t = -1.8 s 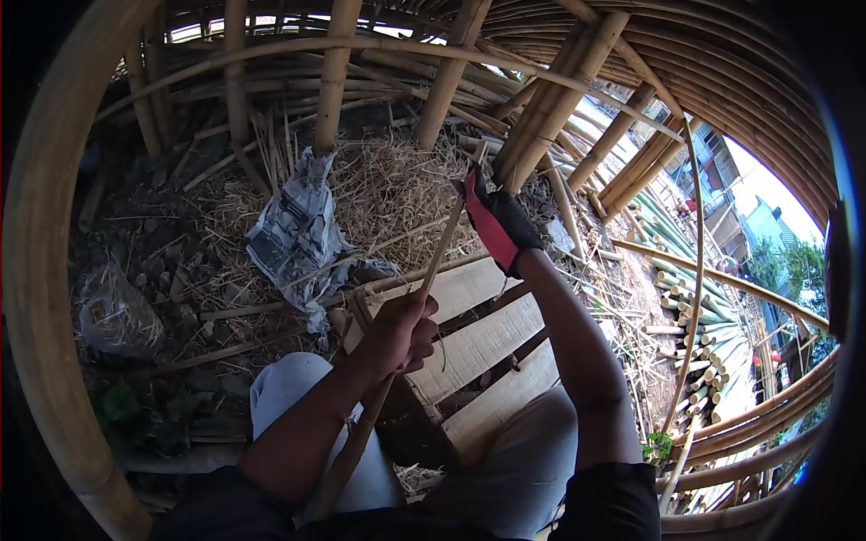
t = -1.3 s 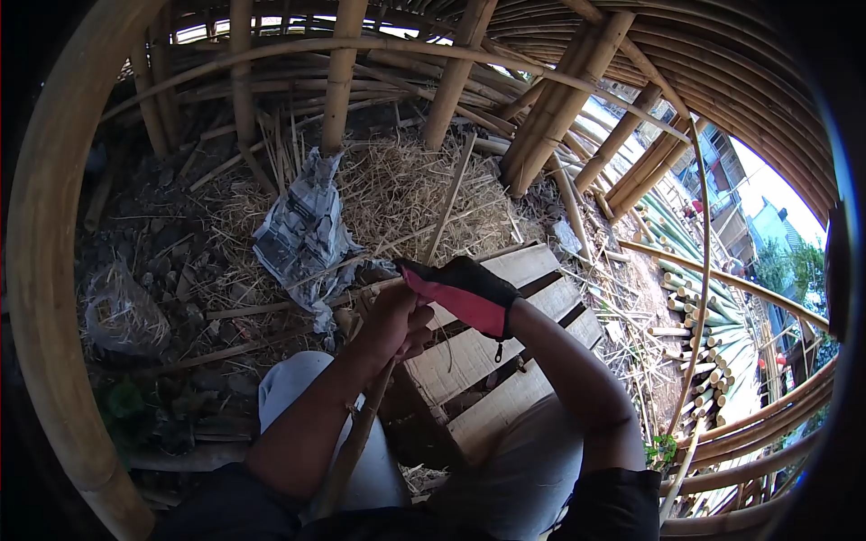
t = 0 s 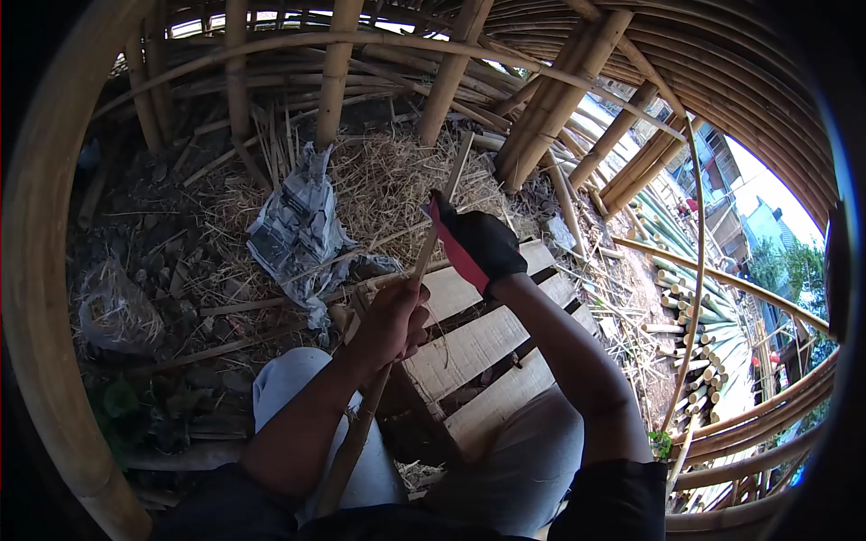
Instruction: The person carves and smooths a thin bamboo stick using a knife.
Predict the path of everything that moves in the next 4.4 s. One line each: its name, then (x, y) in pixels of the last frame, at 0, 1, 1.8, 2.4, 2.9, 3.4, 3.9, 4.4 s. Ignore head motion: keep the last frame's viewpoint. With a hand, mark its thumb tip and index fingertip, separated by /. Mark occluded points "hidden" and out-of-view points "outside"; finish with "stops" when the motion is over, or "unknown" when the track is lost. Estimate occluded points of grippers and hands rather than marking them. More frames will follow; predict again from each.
thin bamboo stick: (405, 314) (403, 304) (400, 304) (424, 324) (419, 316) (423, 332) (444, 372) (498, 369)
small carving knife: (432, 210) (452, 171) (446, 177) (452, 225) (438, 240) (492, 230) (476, 231) (522, 205)
left hand: (418, 278)/(416, 307) (415, 272)/(416, 301) (411, 269)/(412, 300) (434, 292)/(435, 320) (429, 288)/(431, 313) (440, 294)/(439, 320) (462, 329)/(460, 357) (517, 320)/(510, 351)
right hand: (443, 197)/(458, 226) (456, 179)/(458, 156) (445, 181)/(447, 170) (459, 242)/(457, 209) (449, 245)/(445, 247) (502, 235)/(499, 234) (486, 243)/(491, 240) (534, 218)/(537, 217)

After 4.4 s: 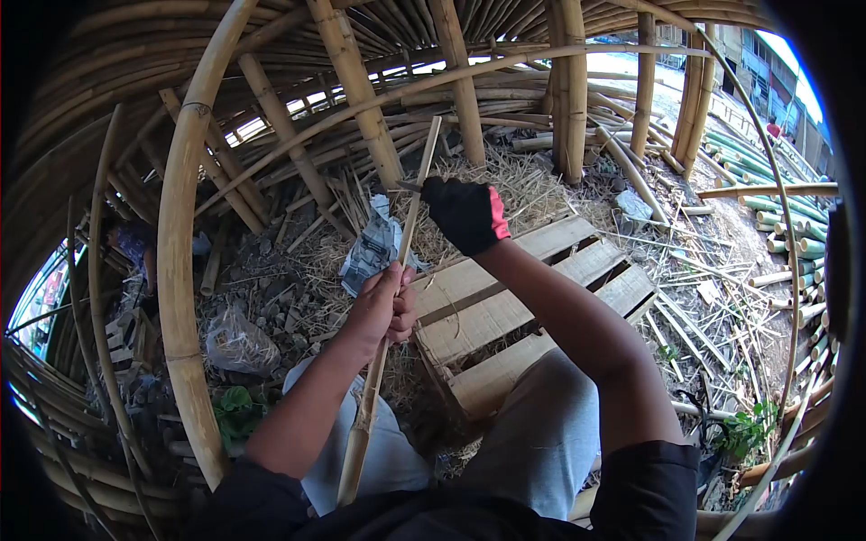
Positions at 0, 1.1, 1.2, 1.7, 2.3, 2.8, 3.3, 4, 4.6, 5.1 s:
thin bamboo stick: (392, 298) (366, 293) (365, 283) (361, 262) (359, 260) (358, 269) (361, 264) (364, 263) (366, 263) (387, 268)
small carving knife: (417, 188) (400, 196) (400, 202) (388, 248) (384, 269) (428, 222) (361, 247) (368, 241) (393, 218) (416, 191)
left hand: (396, 261)/(404, 286) (361, 274)/(383, 293) (363, 257)/(385, 276) (367, 243)/(384, 255) (371, 259)/(374, 260) (374, 259)/(375, 261) (375, 264)/(385, 269) (380, 264)/(385, 270) (364, 252)/(376, 268) (384, 260)/(390, 278)
right hand: (433, 192)/(437, 191) (410, 208)/(411, 205) (410, 206)/(408, 202) (403, 252)/(403, 245) (406, 268)/(405, 263) (411, 251)/(433, 219) (373, 294)/(365, 215) (379, 282)/(372, 211) (408, 220)/(407, 213) (426, 194)/(430, 193)

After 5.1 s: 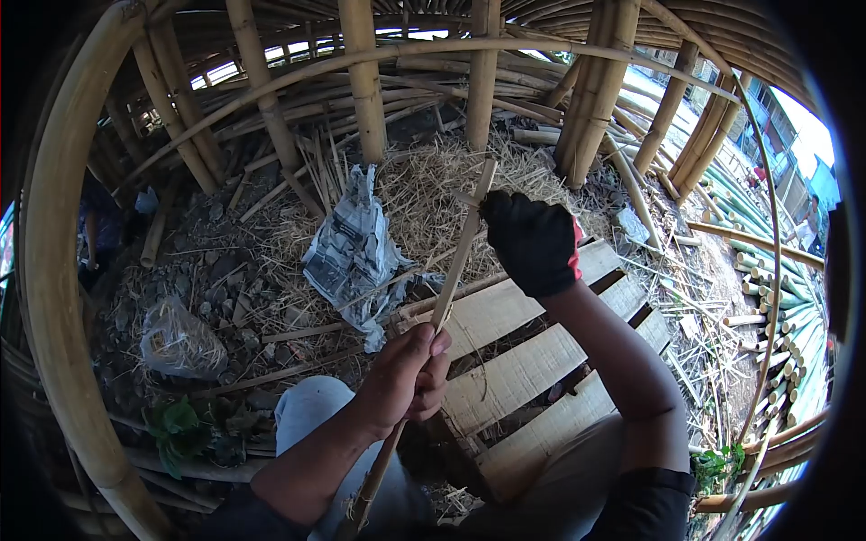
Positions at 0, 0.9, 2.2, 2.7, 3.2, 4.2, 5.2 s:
thin bamboo stick: (432, 341) (434, 344) (396, 394) (379, 386) (387, 385) (383, 384) (396, 390)
small carving knife: (475, 202) (517, 137) (425, 210) (376, 341) (414, 246) (419, 238) (408, 348)
left hand: (427, 326)/(435, 357) (426, 325)/(438, 362) (383, 387)/(399, 428) (365, 383)/(385, 419) (378, 388)/(397, 419) (369, 380)/(388, 415) (390, 382)/(405, 412)
right hand: (491, 210)/(498, 210) (528, 146)/(520, 174) (444, 228)/(431, 205) (397, 352)/(393, 338) (432, 279)/(417, 257) (429, 283)/(419, 275) (419, 359)/(407, 324)

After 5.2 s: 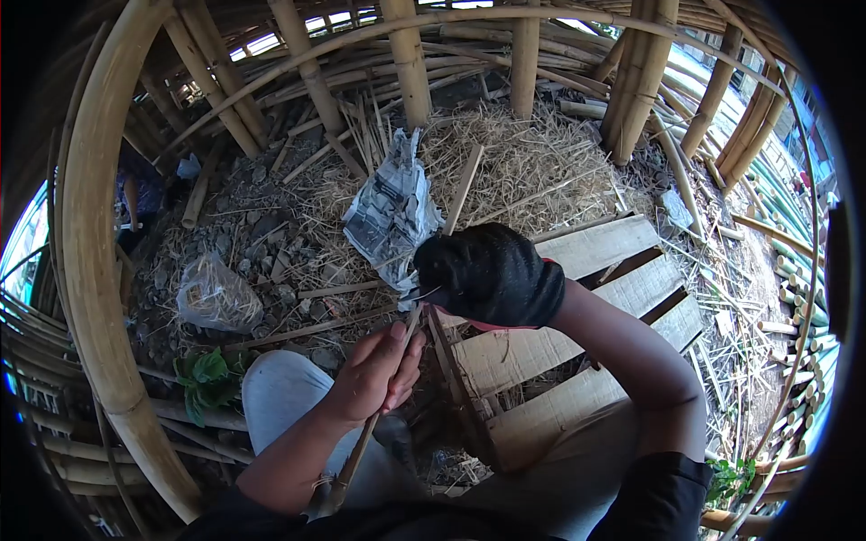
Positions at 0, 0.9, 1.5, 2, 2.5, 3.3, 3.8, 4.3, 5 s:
thin bamboo stick: (407, 333) (473, 318) (416, 275) (418, 274) (452, 287) (455, 320) (446, 318) (444, 321) (440, 314)
small carving knife: (422, 291) (632, 145) (478, 268) (453, 284) (539, 146) (506, 194) (497, 198) (510, 195) (495, 192)
left hand: (401, 324)/(415, 358) (432, 355)/(438, 385) (387, 321)/(396, 351) (388, 320)/(398, 349) (420, 342)/(427, 368) (431, 353)/(434, 382) (421, 348)/(424, 377) (422, 348)/(423, 376) (418, 338)/(423, 368)
right hand: (433, 303)/(423, 267) (622, 143)/(599, 148) (490, 277)/(477, 303) (467, 296)/(462, 315) (549, 163)/(544, 183) (512, 195)/(526, 219) (505, 196)/(518, 219) (509, 195)/(523, 228) (491, 193)/(503, 217)

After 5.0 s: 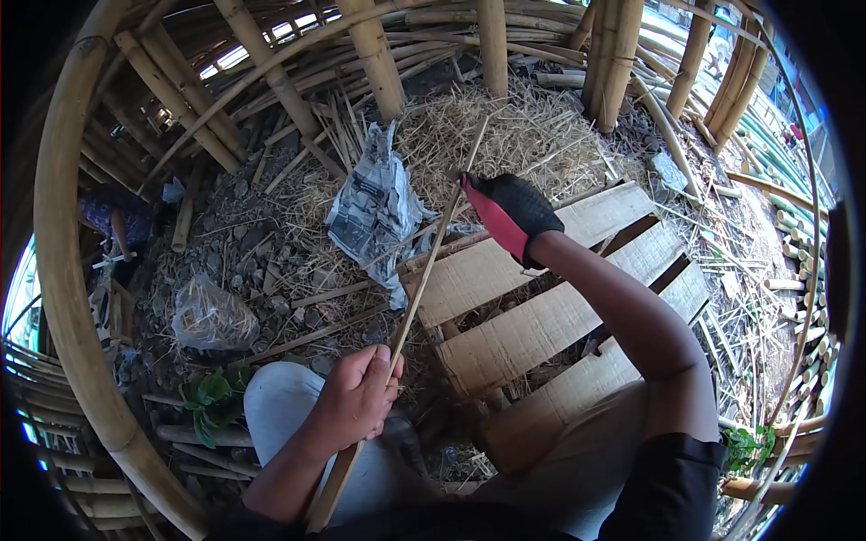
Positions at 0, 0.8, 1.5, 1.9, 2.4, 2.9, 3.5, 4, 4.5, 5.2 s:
thin bamboo stick: (409, 319) (442, 393) (448, 336) (435, 345) (460, 342) (466, 315) (457, 297) (435, 335) (429, 329) (448, 353)
small carving knife: (460, 177) (487, 149) (541, 120) (579, 153) (498, 163) (520, 140) (502, 126) (497, 190) (454, 232) (491, 210)
left hand: (387, 349)/(398, 378) (431, 419)/(454, 436) (444, 357)/(450, 401) (445, 360)/(445, 400) (481, 321)/(475, 335) (469, 333)/(464, 341) (452, 272)/(463, 309) (447, 310)/(447, 341) (435, 302)/(435, 338) (432, 354)/(436, 393)
right hand: (454, 179)/(474, 203) (512, 163)/(495, 193) (549, 134)/(531, 185) (574, 162)/(539, 164) (509, 182)/(499, 173) (529, 151)/(524, 163) (507, 126)/(509, 161) (498, 189)/(521, 217) (463, 227)/(483, 243) (505, 233)/(489, 209)

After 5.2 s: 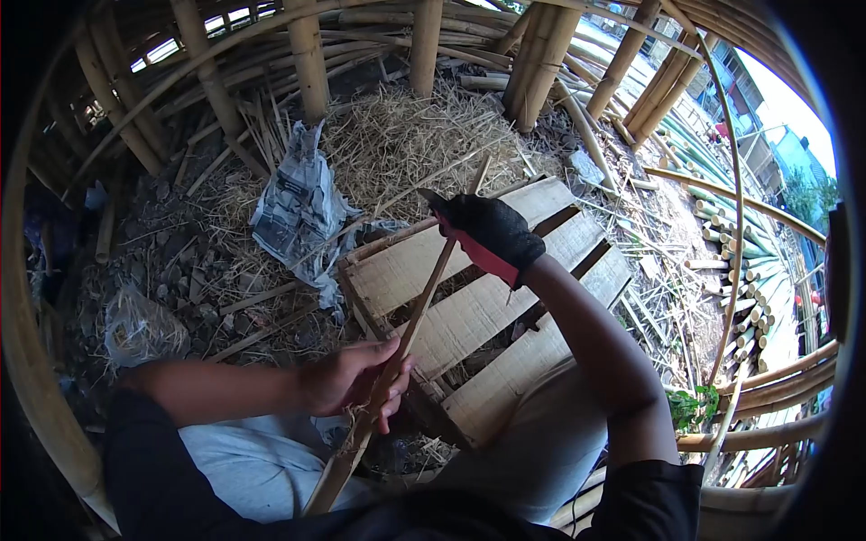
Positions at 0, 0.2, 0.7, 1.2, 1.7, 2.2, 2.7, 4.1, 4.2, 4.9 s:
thin bamboo stick: (410, 333) (403, 334) (399, 324) (382, 324) (381, 324) (379, 322) (377, 322) (384, 303) (383, 307) (383, 289)
small carving knife: (434, 200) (477, 170) (444, 189) (443, 197) (447, 192) (441, 200) (430, 212) (412, 229) (412, 232) (425, 203)
left hand: (395, 335)/(403, 373) (396, 336)/(399, 368) (390, 322)/(395, 359) (380, 304)/(385, 335) (380, 307)/(381, 330) (376, 302)/(376, 326) (377, 299)/(379, 328) (382, 304)/(383, 338) (382, 307)/(383, 340) (385, 269)/(387, 312)
right hand: (449, 221)/(432, 200) (488, 196)/(475, 188) (448, 192)/(465, 232) (432, 210)/(453, 243) (450, 189)/(468, 229) (441, 195)/(463, 230) (427, 212)/(447, 246) (427, 244)/(443, 265) (427, 249)/(442, 263) (439, 209)/(447, 235)

